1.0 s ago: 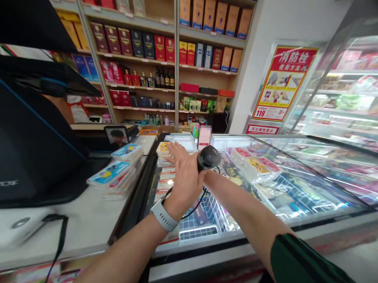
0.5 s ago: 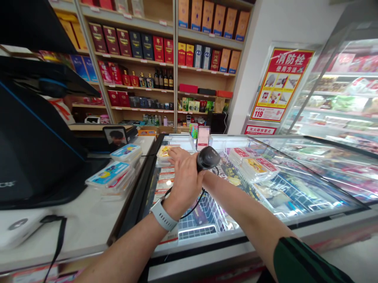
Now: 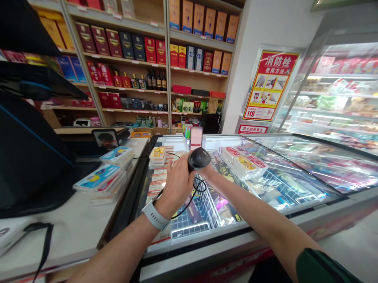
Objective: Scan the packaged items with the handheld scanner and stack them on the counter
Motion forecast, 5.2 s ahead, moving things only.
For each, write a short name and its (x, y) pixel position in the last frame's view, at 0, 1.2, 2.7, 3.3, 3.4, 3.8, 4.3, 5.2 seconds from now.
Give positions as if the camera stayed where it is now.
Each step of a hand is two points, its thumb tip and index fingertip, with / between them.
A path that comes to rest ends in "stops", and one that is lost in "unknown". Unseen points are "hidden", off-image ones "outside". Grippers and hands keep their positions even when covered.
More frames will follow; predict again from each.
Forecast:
clear food box with yellow label: hidden (216, 156) (221, 152) (243, 148) stops
right hand: (188, 158)/(188, 154) (218, 163)/(219, 165) (227, 159)/(227, 156) (252, 151)/(251, 149) (251, 151)/(250, 150) (251, 152)/(249, 153) (246, 153)/(242, 150) (187, 166)/(185, 162)

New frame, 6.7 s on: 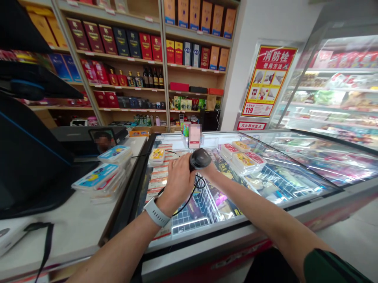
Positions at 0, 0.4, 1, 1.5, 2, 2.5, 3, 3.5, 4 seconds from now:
clear food box with yellow label: (195, 156) (209, 159) (211, 155) (210, 155) (210, 154) (210, 154) (211, 155) (227, 144) (231, 146)
right hand: (192, 162)/(191, 161) (212, 161)/(212, 162) (214, 162)/(215, 163) (214, 161)/(215, 162) (214, 162)/(214, 161) (214, 162)/(215, 162) (216, 161)/(215, 160) (233, 147)/(232, 145) (238, 148)/(235, 148)

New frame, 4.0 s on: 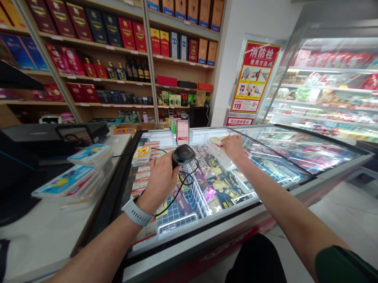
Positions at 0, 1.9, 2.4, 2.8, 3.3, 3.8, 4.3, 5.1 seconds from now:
clear food box with yellow label: (142, 152) (142, 152) (162, 152) (177, 153) (196, 153) (196, 155) (198, 153) (198, 152)

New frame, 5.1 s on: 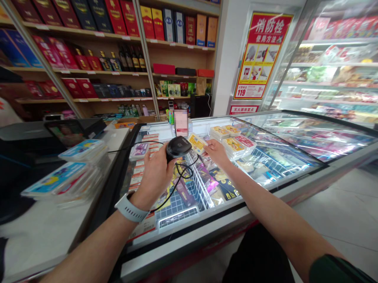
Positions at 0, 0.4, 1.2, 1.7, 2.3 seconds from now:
clear food box with yellow label: (198, 143) (198, 143) (199, 142) (247, 138) (246, 139)
right hand: (204, 147)/(205, 145) (203, 147)/(205, 145) (205, 145)/(205, 142) (251, 139)/(249, 135) (255, 147)/(250, 141)

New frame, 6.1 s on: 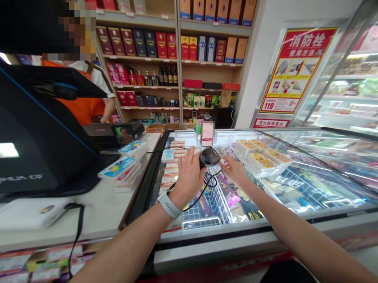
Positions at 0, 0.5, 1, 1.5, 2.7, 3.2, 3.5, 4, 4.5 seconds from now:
clear food box with purple label: (223, 158) (224, 156) (225, 155) (225, 155) (225, 155) (225, 154) (227, 153) (259, 153) (266, 163)
right hand: (221, 164)/(220, 160) (223, 162)/(223, 161) (227, 159)/(226, 159) (227, 158)/(226, 159) (227, 158)/(227, 159) (227, 158)/(227, 159) (228, 157)/(228, 158) (260, 158)/(257, 152) (268, 169)/(265, 162)

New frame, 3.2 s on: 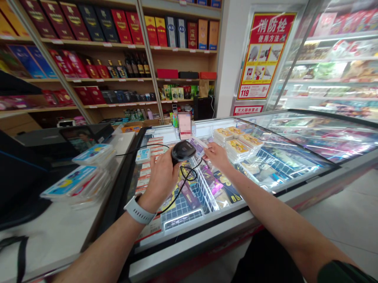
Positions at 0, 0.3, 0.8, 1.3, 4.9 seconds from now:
clear food box with purple label: (200, 146) (201, 145) (229, 141) (237, 149) (238, 144)
right hand: (204, 149)/(205, 150) (205, 148)/(205, 149) (233, 145)/(230, 139) (242, 154)/(239, 148) (185, 149)/(182, 146)

